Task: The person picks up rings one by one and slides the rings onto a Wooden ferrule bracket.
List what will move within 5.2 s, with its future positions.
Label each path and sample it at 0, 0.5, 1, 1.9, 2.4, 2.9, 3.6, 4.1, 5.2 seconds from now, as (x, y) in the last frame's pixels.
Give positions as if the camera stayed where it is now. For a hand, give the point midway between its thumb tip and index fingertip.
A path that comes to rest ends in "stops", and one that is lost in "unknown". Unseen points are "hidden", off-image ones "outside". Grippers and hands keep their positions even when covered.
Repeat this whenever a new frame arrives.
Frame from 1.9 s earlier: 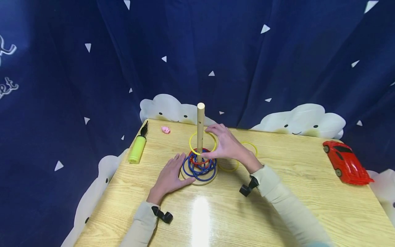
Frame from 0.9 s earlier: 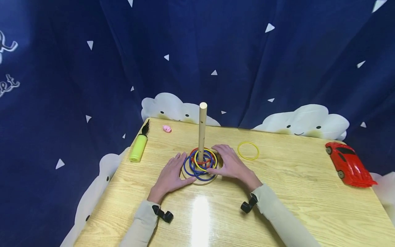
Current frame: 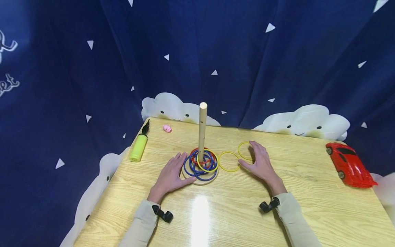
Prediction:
yellow plastic ring: (248, 151) (248, 151) (248, 152) (249, 154) (250, 147) (243, 139) (238, 112) (215, 110) (203, 152)
right hand: (246, 151) (252, 150) (250, 152) (251, 155) (252, 148) (246, 140) (240, 114) (219, 114) (205, 152)

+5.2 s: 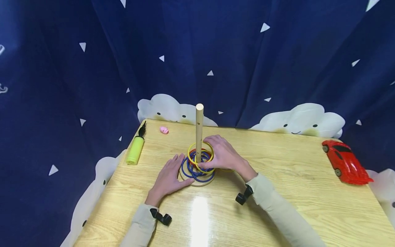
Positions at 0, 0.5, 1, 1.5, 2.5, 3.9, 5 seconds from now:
yellow plastic ring: (227, 162) (227, 162) (227, 162) (227, 162) (228, 163) (236, 137) (211, 111)
right hand: (203, 153) (203, 154) (215, 155) (226, 159) (230, 163) (238, 138) (215, 114)

